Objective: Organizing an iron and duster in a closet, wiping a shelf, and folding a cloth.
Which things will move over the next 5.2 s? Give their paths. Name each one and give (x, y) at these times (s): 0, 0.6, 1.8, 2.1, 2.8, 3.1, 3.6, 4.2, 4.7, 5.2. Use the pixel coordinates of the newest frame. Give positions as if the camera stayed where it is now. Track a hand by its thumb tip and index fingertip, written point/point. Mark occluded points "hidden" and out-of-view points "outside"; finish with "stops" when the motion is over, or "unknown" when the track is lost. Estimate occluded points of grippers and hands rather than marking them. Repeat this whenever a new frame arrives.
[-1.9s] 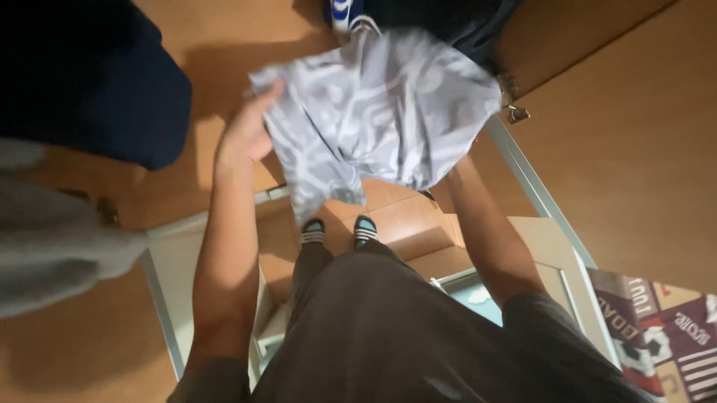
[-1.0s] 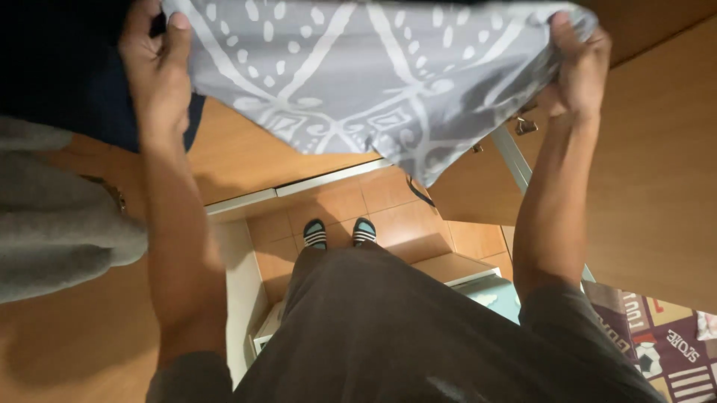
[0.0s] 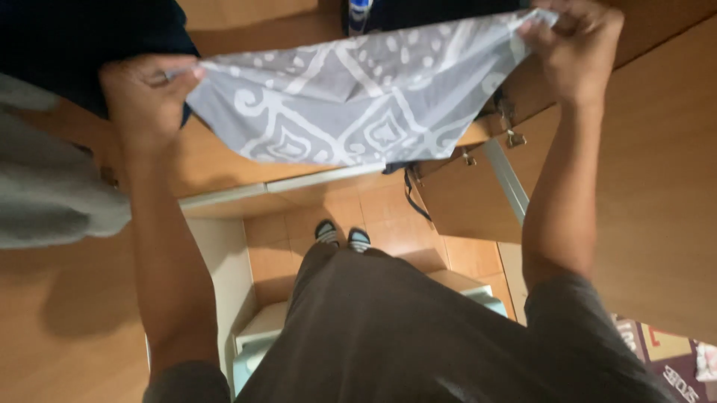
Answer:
gray and white patterned cloth: (358, 98) (355, 124) (362, 112) (359, 118) (321, 95) (329, 63) (327, 61) (323, 62) (296, 55) (310, 107)
left hand: (200, 81)/(196, 74) (237, 92)/(233, 91) (342, 63)/(350, 52) (347, 51)/(346, 38) (265, 6)/(276, 0) outside (215, 5)/(224, 2) outside (244, 82)/(254, 91) (267, 132)/(274, 144)
right hand: (522, 33)/(534, 19) (489, 63)/(495, 61) (365, 51)/(366, 44) (359, 65)/(352, 48) (368, 76)/(368, 54) (386, 25)/(391, 11) outside/(399, 1) outside (375, 93)/(370, 88) (363, 110)/(360, 116)

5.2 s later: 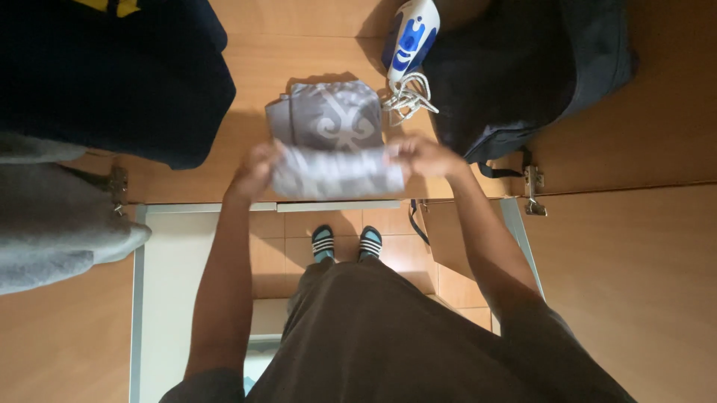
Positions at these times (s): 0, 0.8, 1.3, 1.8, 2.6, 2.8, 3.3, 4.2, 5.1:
gray and white patterned cloth: (334, 140) (332, 144) (334, 151) (343, 155) (336, 161) (336, 163) (339, 142) stops
left hand: (286, 156)/(290, 167) (289, 126)/(285, 132) (294, 139)/(289, 153) (342, 145)/(337, 109) (310, 144)/(302, 143) (313, 150)/(295, 143) (318, 131)/(304, 125) (339, 167)/(324, 137) (335, 170)/(316, 142)
right hand: (389, 156)/(384, 159) (372, 127)/(371, 134) (376, 142)/(383, 134) (381, 179)/(378, 184) (366, 175)/(373, 151) (366, 173)/(374, 159) (369, 152)/(377, 143) (344, 167)/(352, 139) (354, 167)/(359, 139)

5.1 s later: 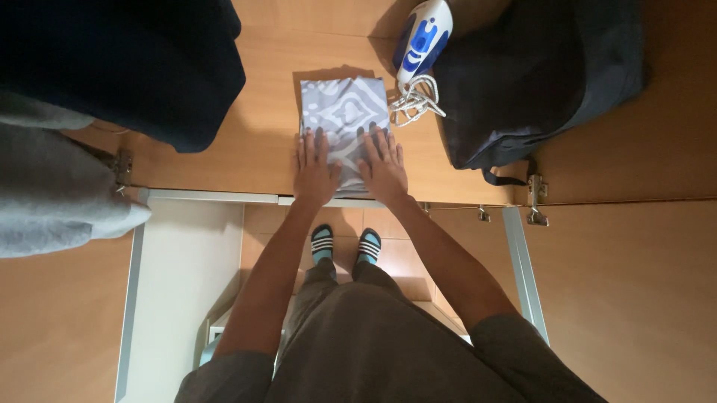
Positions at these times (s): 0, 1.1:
left hand: (340, 162)/(323, 132) (353, 181)/(348, 152)

